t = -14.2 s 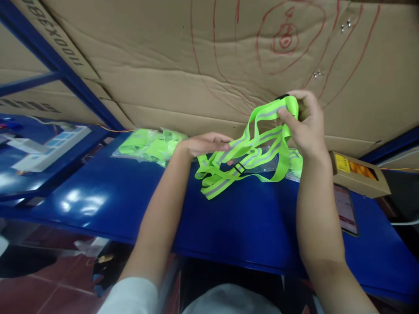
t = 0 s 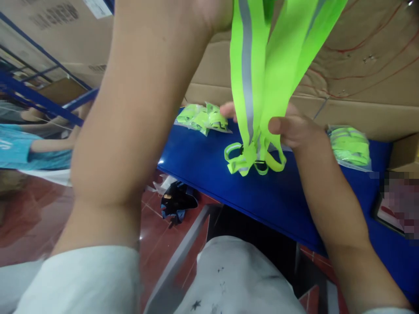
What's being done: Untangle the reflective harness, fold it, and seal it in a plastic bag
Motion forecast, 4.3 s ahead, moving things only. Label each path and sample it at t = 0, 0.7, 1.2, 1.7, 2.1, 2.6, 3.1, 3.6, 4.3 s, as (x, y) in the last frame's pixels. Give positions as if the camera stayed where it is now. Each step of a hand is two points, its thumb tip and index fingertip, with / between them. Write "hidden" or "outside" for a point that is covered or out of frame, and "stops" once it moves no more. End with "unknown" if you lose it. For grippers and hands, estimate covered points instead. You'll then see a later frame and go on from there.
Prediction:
neon green reflective harness: (261, 113) (208, 138) (193, 140) (231, 154) (234, 165) (237, 166) (248, 176) (256, 168) (252, 167)
right hand: (271, 119)/(236, 105) (250, 172)/(232, 157) (250, 148)/(241, 135) (248, 131)/(247, 124) (258, 140)/(243, 120) (294, 138)/(292, 132) (263, 120)/(267, 115) (285, 139)/(304, 117) (261, 147)/(262, 136)

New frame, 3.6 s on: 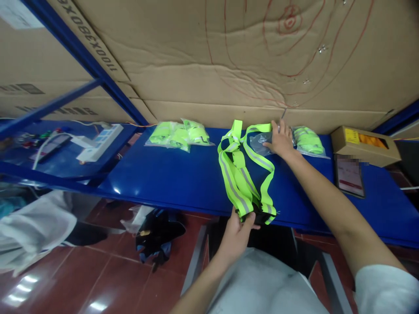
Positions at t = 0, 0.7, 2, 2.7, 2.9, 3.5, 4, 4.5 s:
left hand: (253, 211)/(249, 199) (247, 213)/(235, 223) (251, 226)/(249, 210) (242, 209)/(236, 196) (244, 210)/(243, 200) (243, 197)/(239, 195) (242, 196)/(236, 194) (235, 201)/(242, 199)
right hand: (262, 142)/(272, 122) (245, 153)/(243, 143) (257, 220)/(256, 209) (250, 190)/(252, 191) (252, 195)/(254, 197) (255, 198)/(255, 195) (258, 199)/(255, 192) (262, 217)/(258, 197)

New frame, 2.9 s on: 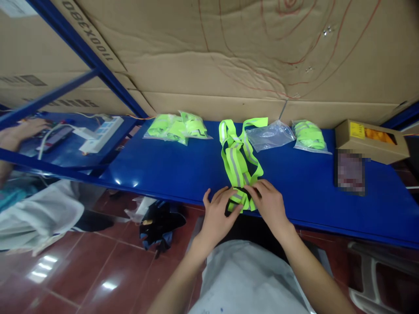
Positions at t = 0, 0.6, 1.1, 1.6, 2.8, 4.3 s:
neon green reflective harness: (239, 166) (241, 167) (238, 169) (244, 173) (248, 166) (245, 168)
left hand: (238, 205)/(237, 194) (237, 192)/(234, 190) (236, 190)/(230, 189) (228, 196)/(235, 193) (243, 196)/(244, 182) (240, 173)/(232, 166)
right hand: (246, 189)/(248, 192) (249, 192)/(250, 190) (252, 194)/(249, 187) (256, 212)/(253, 192) (253, 186)/(249, 177) (250, 169)/(246, 169)

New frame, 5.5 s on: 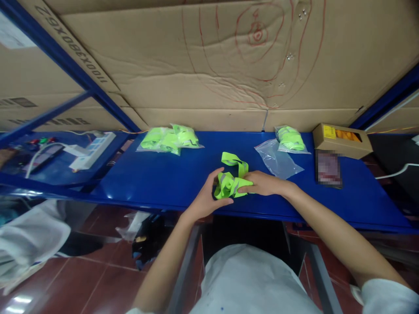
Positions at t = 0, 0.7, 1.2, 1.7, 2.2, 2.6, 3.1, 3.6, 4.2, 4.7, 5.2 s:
neon green reflective harness: (232, 179) (234, 179) (235, 178) (235, 179) (241, 186) (238, 184) (239, 184) (240, 174) (239, 182) stops
left hand: (235, 198)/(224, 171) (234, 202)/(237, 202) (229, 188)/(227, 178) (232, 192)/(222, 168) (235, 197)/(234, 182) (237, 198)/(233, 180) (247, 207)/(237, 177) (240, 175)/(233, 170) (241, 183)/(238, 167) (243, 186)/(238, 172) (243, 183)/(237, 171)
right hand: (237, 191)/(245, 192) (237, 189)/(238, 187) (239, 189)/(243, 193) (240, 188)/(244, 191) (240, 190)/(250, 191) (242, 184)/(240, 179) (246, 189)/(238, 176) (241, 165)/(238, 165) (237, 172)/(236, 167) (238, 169)/(236, 170) (236, 169)/(230, 168)

